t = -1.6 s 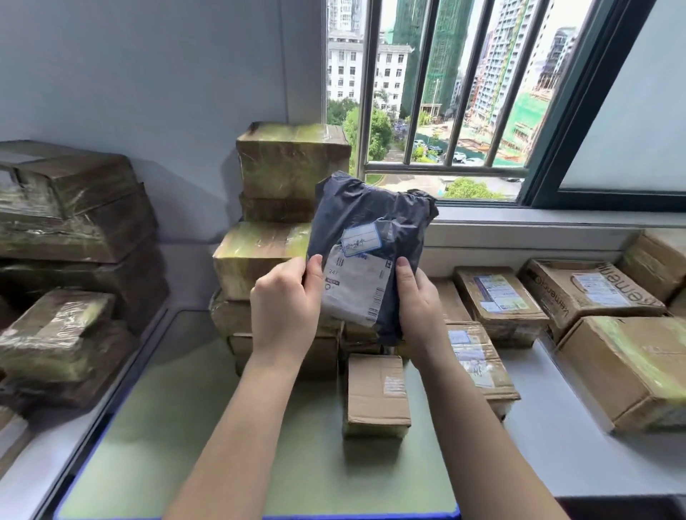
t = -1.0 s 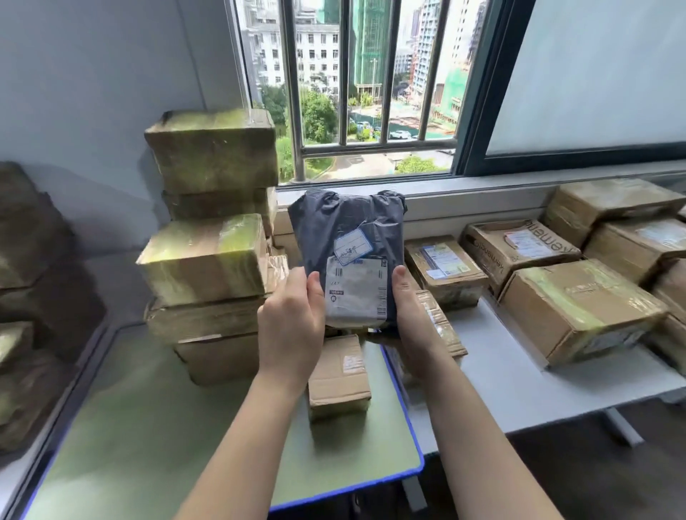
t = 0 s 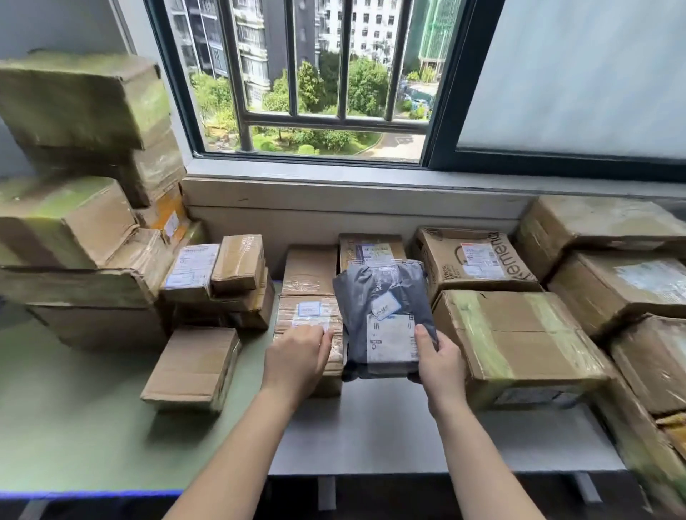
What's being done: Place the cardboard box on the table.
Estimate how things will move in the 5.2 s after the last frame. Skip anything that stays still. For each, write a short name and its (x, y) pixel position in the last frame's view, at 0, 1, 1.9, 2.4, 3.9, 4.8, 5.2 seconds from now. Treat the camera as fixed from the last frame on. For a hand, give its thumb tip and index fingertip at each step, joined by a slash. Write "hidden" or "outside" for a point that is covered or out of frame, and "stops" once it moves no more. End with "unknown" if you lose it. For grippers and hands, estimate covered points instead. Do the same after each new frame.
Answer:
gray plastic mailer bag: (386, 319) (385, 344) (375, 338) (368, 343) hidden (378, 349) (378, 349)
wide yellow-taped box with label: (80, 102) (80, 102) (80, 102) (80, 102) (90, 102) (117, 116) (121, 130)
left hand: (328, 335)/(316, 351) (316, 361)/(314, 352) (315, 361)/(312, 348) (299, 328)/(295, 324) (24, 146)/(36, 138) (43, 170)/outside (6, 112)/outside
right hand: (416, 324)/(408, 329) (420, 350)/(415, 369) (397, 348)/(398, 360) (377, 310)/(377, 300) (103, 89)/(117, 83) (135, 91)/(138, 84) (100, 106)/(142, 85)

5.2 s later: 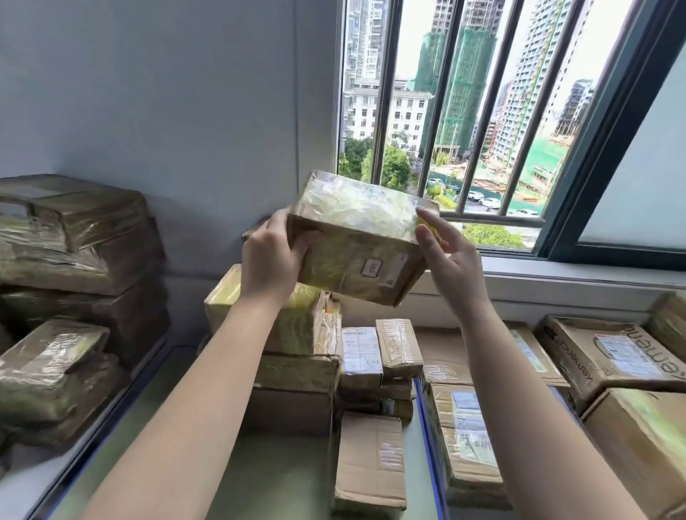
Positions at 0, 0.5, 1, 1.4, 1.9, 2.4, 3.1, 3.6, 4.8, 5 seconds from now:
wide yellow-taped box with label: (359, 236) (398, 271) (404, 321) (430, 314) (462, 316) (497, 346) (611, 368) (665, 343) (643, 337) (632, 331)
left hand: (315, 229)/(291, 209) (363, 234)/(333, 194) (428, 278)/(401, 266) (419, 279)/(387, 296) (428, 295)/(415, 329) (467, 336)/(449, 365) (591, 368)/(568, 390) (625, 397)/(601, 394) (587, 426)/(561, 412) (588, 426)/(561, 412)
right hand: (415, 230)/(418, 209) (449, 267)/(457, 255) (453, 290)/(456, 273) (470, 297)/(501, 265) (498, 323)/(503, 304) (547, 346)/(524, 333) (670, 372)/(644, 362) outside outside/(685, 335) outside

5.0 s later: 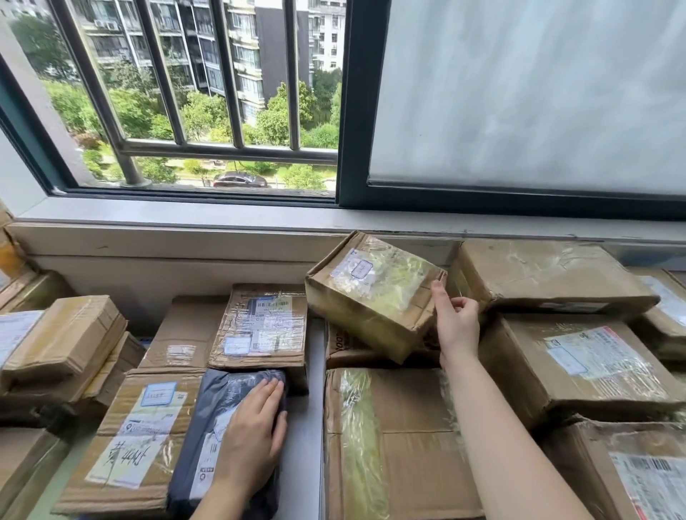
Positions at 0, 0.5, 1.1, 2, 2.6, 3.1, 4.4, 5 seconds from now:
wide yellow-taped box with label: (375, 295) (374, 290) (373, 288) (386, 279) (391, 283) (387, 280) (354, 283) (354, 283)
left hand: (282, 418)/(279, 396) (283, 416)/(279, 398) (282, 418)/(279, 397) (281, 417)/(279, 397) (273, 394)/(266, 364) (269, 433)/(267, 419) outside outside
right hand: (435, 282)/(443, 302) (425, 290)/(437, 281) (413, 287)/(418, 291) (444, 272)/(441, 276) (419, 318)/(447, 309) (419, 310)/(447, 299) outside outside

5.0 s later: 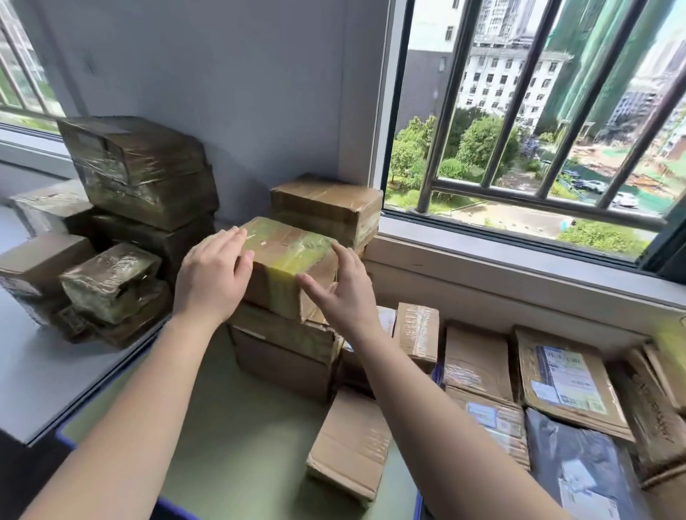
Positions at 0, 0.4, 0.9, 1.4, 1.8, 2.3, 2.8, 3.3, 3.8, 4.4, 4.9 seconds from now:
small box with yellow-taped ends: (284, 264) (274, 265) (285, 269) (370, 280) (414, 303) (442, 302) (478, 282) (446, 298) (467, 302) (492, 328) (533, 356)
left hand: (246, 253)/(238, 236) (219, 255)/(213, 238) (211, 272)/(204, 249) (375, 295)/(332, 259) (447, 275)/(401, 303) (456, 310)/(422, 324) (470, 330)/(432, 300) (475, 305)/(459, 306) (508, 314)/(479, 342) (532, 329)/(505, 354) (543, 365)/(531, 378)
right hand: (296, 276)/(332, 241) (261, 296)/(304, 247) (304, 273)/(330, 245) (463, 259)/(431, 271) (516, 321)/(485, 302) (519, 354)/(555, 306) (604, 311)/(543, 318) (545, 322)/(540, 317) (562, 331)/(513, 337) (583, 358)/(554, 352) (651, 387)/(622, 390)

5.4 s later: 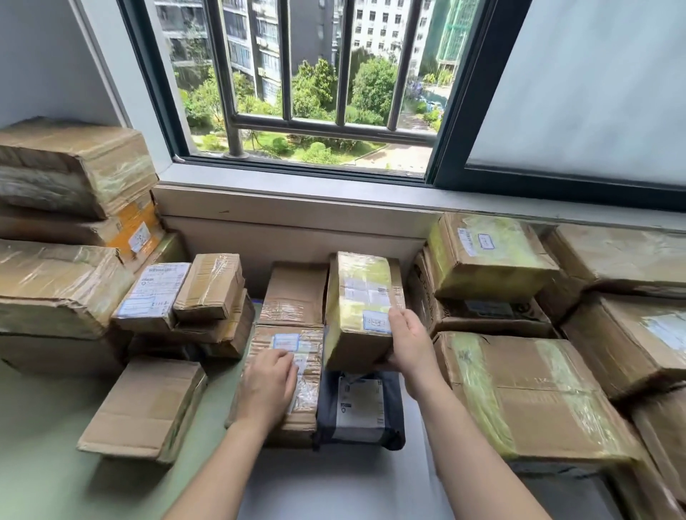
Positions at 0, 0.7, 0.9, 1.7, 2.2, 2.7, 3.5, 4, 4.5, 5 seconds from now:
small box with yellow-taped ends: (362, 309) (375, 305) (374, 299) (374, 275) (364, 280) (369, 267) (373, 263) stops
long brown clear-taped box: (56, 289) (56, 289) (56, 289) (56, 289) (56, 289) (56, 289) (56, 289) (56, 289) (93, 283) (87, 281)
left hand: (293, 368)/(290, 371) (293, 369)/(291, 364) (293, 371)/(293, 363) (294, 369)/(293, 362) (295, 368)/(294, 361) (294, 370)/(293, 361) (292, 362)/(292, 360) (97, 280)/(109, 268) outside outside
right hand: (389, 306)/(379, 314) (392, 312)/(405, 314) (402, 316)/(410, 307) (409, 285)/(404, 295) (403, 277)/(417, 280) (400, 274)/(404, 274) (383, 294)/(410, 290) (198, 259)/(198, 255) (32, 309)/(70, 272) (39, 267)/(83, 257)

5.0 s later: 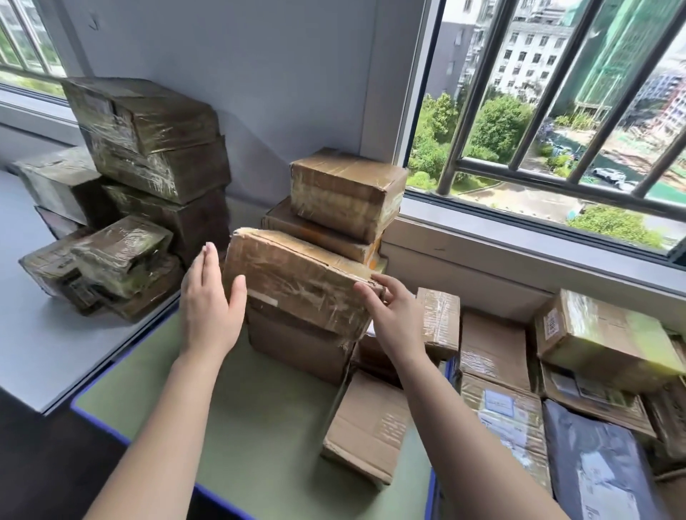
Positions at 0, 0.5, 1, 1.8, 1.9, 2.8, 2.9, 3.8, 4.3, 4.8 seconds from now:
long brown clear-taped box: (302, 282) (361, 260) (442, 277) (486, 295) (483, 293) (678, 464) outside hidden outside outside
left hand: (237, 278)/(208, 249) (300, 260)/(281, 258) (407, 273)/(355, 240) (504, 304)/(491, 307) (499, 302)/(489, 317) outside outside unknown
right hand: (355, 282)/(367, 277) (448, 285)/(470, 253) (552, 329)/(558, 316) (546, 357)/(560, 337) (543, 361)/(556, 337) outside outside unknown

